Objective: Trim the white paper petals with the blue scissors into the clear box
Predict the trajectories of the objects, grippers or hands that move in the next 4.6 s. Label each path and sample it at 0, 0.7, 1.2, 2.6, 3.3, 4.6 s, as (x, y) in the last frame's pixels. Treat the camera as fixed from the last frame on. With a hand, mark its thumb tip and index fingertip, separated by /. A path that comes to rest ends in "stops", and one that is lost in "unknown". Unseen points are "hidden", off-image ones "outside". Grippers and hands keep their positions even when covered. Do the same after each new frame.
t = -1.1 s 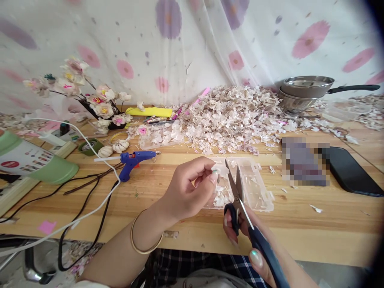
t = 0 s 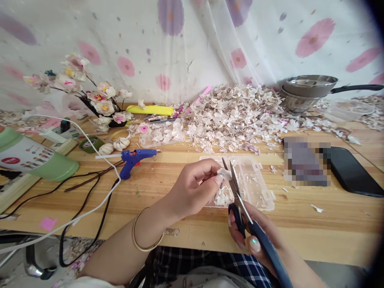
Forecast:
blue-handled scissors: (238, 202) (241, 206) (247, 208) (262, 202) (251, 184) (238, 203)
white paper petal: (224, 174) (221, 173) (221, 172) (225, 180) (236, 211) (227, 182)
left hand: (223, 176)/(221, 185) (222, 178)/(219, 185) (221, 179)/(219, 186) (224, 186)/(220, 192) (232, 209)/(228, 214) (225, 180)/(224, 185)
right hand: (244, 241)/(236, 235) (248, 241)/(240, 235) (251, 238)/(248, 235) (256, 215)/(263, 226) (229, 206)/(240, 198) (251, 244)/(225, 222)

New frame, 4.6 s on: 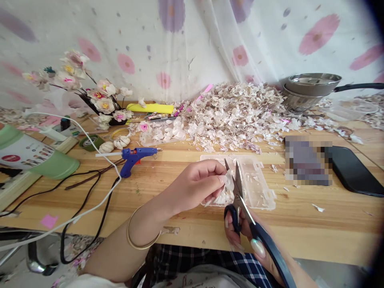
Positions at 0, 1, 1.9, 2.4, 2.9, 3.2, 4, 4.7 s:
blue-handled scissors: (239, 202) (238, 203) (264, 193) (257, 186) (281, 188) (274, 190) (242, 203) (242, 205)
white paper petal: (229, 181) (228, 179) (233, 199) (234, 213) (242, 195) (237, 191) (221, 171) (229, 175)
left hand: (227, 179)/(225, 184) (226, 179)/(222, 184) (230, 198)/(227, 202) (232, 212)/(232, 216) (239, 199)/(235, 206) (237, 189)/(236, 197) (221, 173)/(220, 179) (225, 180)/(226, 184)
right hand: (253, 243)/(226, 220) (242, 231)/(232, 228) (251, 203)/(249, 211) (235, 201)/(246, 199) (247, 193)/(259, 194) (243, 196)/(253, 197) (252, 246)/(231, 225) (256, 246)/(236, 235)

